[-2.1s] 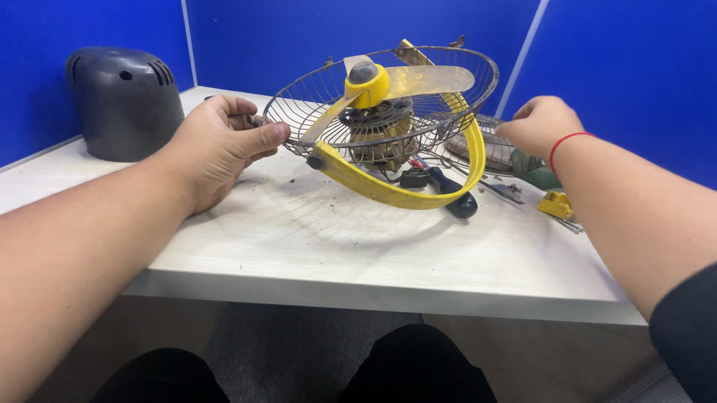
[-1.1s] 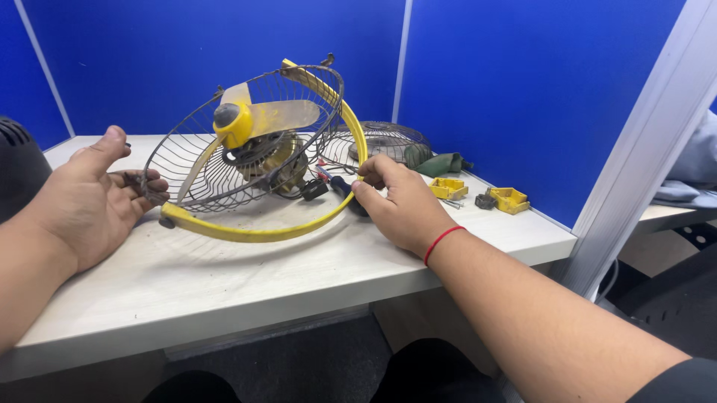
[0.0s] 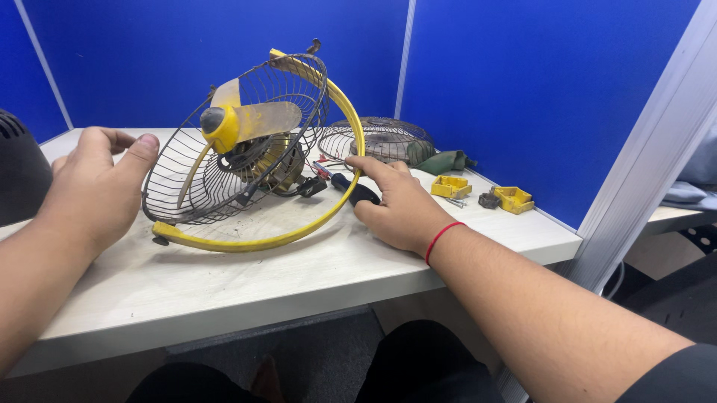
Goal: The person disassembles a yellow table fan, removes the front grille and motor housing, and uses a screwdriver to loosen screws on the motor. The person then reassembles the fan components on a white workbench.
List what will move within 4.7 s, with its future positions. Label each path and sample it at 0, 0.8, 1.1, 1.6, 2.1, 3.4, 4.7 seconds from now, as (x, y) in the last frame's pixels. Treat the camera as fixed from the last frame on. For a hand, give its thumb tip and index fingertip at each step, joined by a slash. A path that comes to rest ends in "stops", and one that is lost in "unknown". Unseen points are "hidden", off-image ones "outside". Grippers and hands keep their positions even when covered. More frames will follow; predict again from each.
yellow table fan with motor, wire guard and bracket: (249, 150) (267, 141) (262, 138) (261, 134) (255, 129) (249, 147) (246, 150)
left hand: (154, 140)/(129, 145) (281, 211)/(238, 110) (278, 198)/(258, 148) (236, 156)/(220, 137) (236, 156)/(218, 138) (94, 91)/(100, 92) (124, 150)/(125, 158)
right hand: (362, 209)/(348, 159) (356, 202)/(349, 124) (345, 204)/(354, 109) (320, 207)/(302, 120) (249, 176)/(243, 121) (286, 193)/(290, 156) (290, 193)/(295, 162)

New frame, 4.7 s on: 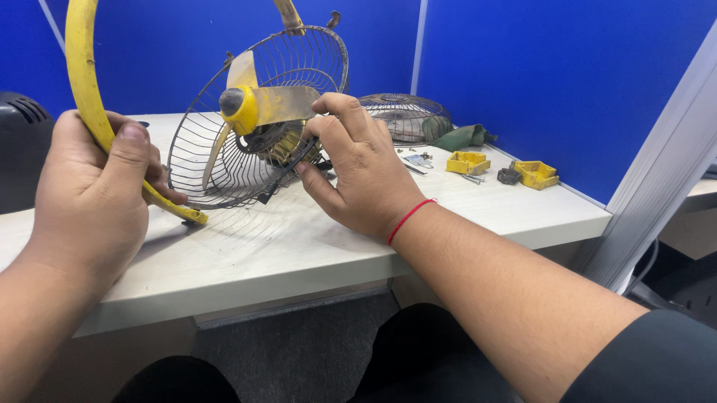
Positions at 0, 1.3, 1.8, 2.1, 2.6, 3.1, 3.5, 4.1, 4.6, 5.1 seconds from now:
yellow table fan with motor, wire guard and bracket: (258, 123) (258, 120) (261, 120) (261, 119) (260, 122) (263, 121) (259, 120) (245, 115) stops
left hand: (135, 125)/(137, 134) (93, 120)/(117, 138) (113, 127)/(124, 137) (111, 124)/(122, 138) (95, 122)/(94, 138) (120, 137)/(54, 116) (158, 151)/(71, 97) (227, 201)/(174, 105) (223, 204)/(181, 121) (221, 206)/(181, 129)
right hand: (304, 168)/(307, 135) (309, 170)/(314, 138) (317, 170)/(321, 138) (317, 170)/(319, 135) (325, 164)/(318, 102) (339, 158)/(346, 107) (329, 162)/(333, 112) (323, 171)/(314, 123) (369, 141)/(388, 113) (349, 185)/(365, 149)

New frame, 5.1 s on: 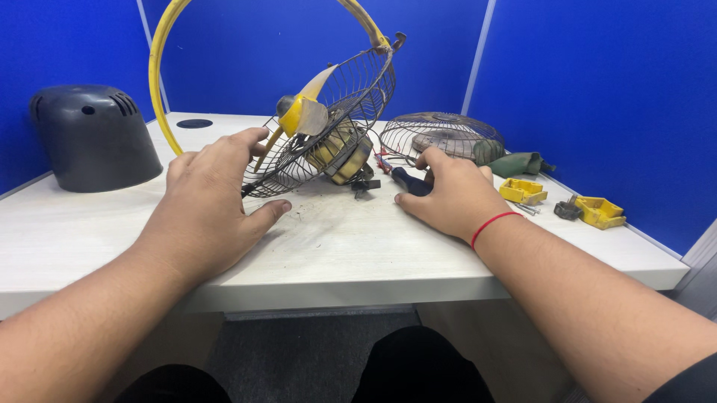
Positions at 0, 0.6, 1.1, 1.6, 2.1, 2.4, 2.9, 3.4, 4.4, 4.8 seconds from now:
black-handled screwdriver: (404, 178) (426, 149) (422, 145) (426, 145) (442, 132) (436, 138) (470, 105) (442, 121) (412, 161) (413, 164)
left hand: (286, 208)/(261, 135) (236, 159)/(233, 158) (226, 170)/(194, 171) (274, 203)/(259, 195) (283, 214)/(265, 203) (285, 212)/(267, 201) (283, 209)/(267, 200) (287, 209)/(267, 202) (285, 209)/(277, 192) (286, 212)/(278, 189)
right hand: (402, 201)/(422, 167) (434, 165)/(450, 146) (434, 161)/(452, 144) (433, 158)/(452, 143) (447, 150)/(464, 139) (440, 153)/(457, 137) (447, 148)/(462, 135) (436, 162)/(446, 155) (407, 173)/(409, 155) (407, 172)/(412, 162)

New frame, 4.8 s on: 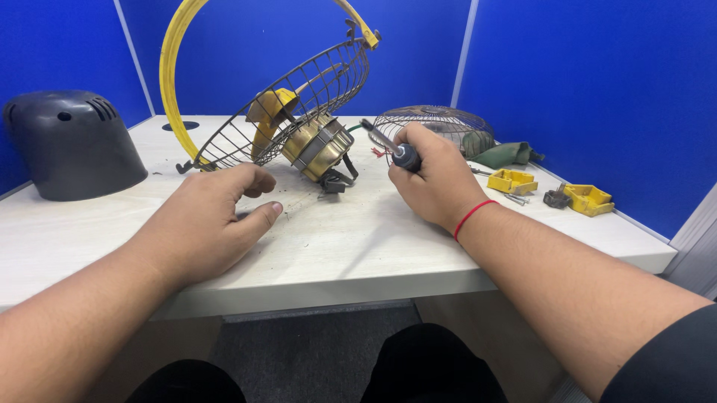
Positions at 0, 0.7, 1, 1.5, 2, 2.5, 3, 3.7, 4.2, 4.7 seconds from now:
yellow table fan with motor, wire guard and bracket: (288, 115) (309, 104) (317, 101) (309, 106) (312, 106) (320, 104) (324, 103) (288, 100) (263, 92) (249, 92)
black-handled screwdriver: (401, 154) (408, 140) (408, 139) (401, 148) (394, 154) (390, 154) (410, 128) (413, 113) (431, 117) (437, 130)
left hand: (276, 208)/(268, 185) (277, 171)/(269, 154) (296, 130)/(286, 144) (320, 121)/(315, 128) (328, 131)/(319, 130) (349, 135)/(342, 139) (344, 137)/(347, 137) (295, 96)/(319, 106) (245, 79)/(287, 83) (243, 79)/(274, 78)
right hand: (396, 164)/(401, 154) (400, 162)/(404, 152) (399, 160)/(404, 151) (397, 166)/(406, 154) (396, 172)/(404, 162) (391, 172)/(399, 161) (406, 156)/(435, 110) (383, 146)/(389, 74) (420, 159)/(432, 145) (432, 168)/(440, 155)

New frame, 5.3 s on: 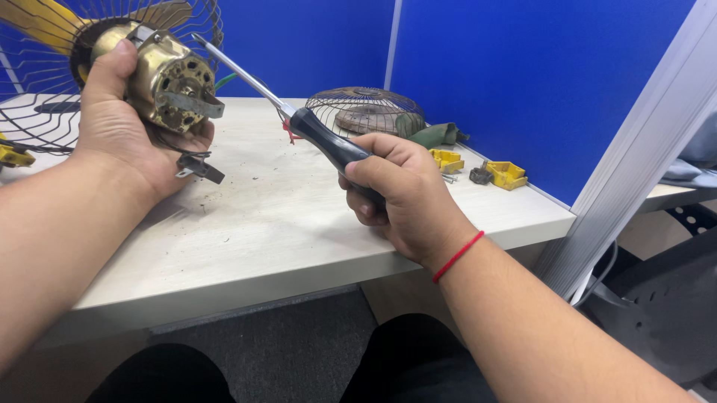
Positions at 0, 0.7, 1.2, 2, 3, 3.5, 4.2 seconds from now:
black-handled screwdriver: (305, 123) (287, 153) (284, 152) (281, 155) (286, 146) (277, 145) (272, 148)
right hand: (351, 168)/(342, 159) (331, 190)/(318, 172) (328, 190)/(317, 171) (324, 198)/(316, 165) (327, 191)/(327, 154) (357, 114)/(321, 153) (305, 185)/(313, 151)

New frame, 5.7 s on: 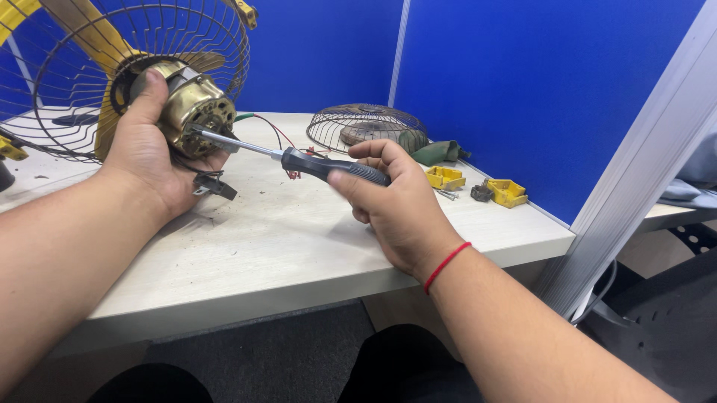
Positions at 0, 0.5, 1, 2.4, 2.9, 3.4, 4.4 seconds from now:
yellow table fan with motor, wire guard and bracket: (151, 86) (153, 85) (151, 85) (161, 86) (162, 84) (168, 87) (171, 89)
black-handled screwdriver: (295, 160) (296, 161) (293, 162) (300, 161) (305, 154) (296, 179) (312, 159)
left hand: (148, 71)/(187, 85) (151, 69)/(187, 84) (145, 66)/(190, 84) (190, 116)/(203, 103) (199, 124)/(205, 107) (206, 126)/(210, 105) (203, 126)/(211, 109)
right hand: (343, 165)/(345, 155) (337, 191)/(353, 146) (350, 160)/(341, 166) (348, 162)/(340, 163) (346, 183)/(358, 148) (348, 162)/(343, 169) (358, 149)/(360, 160)

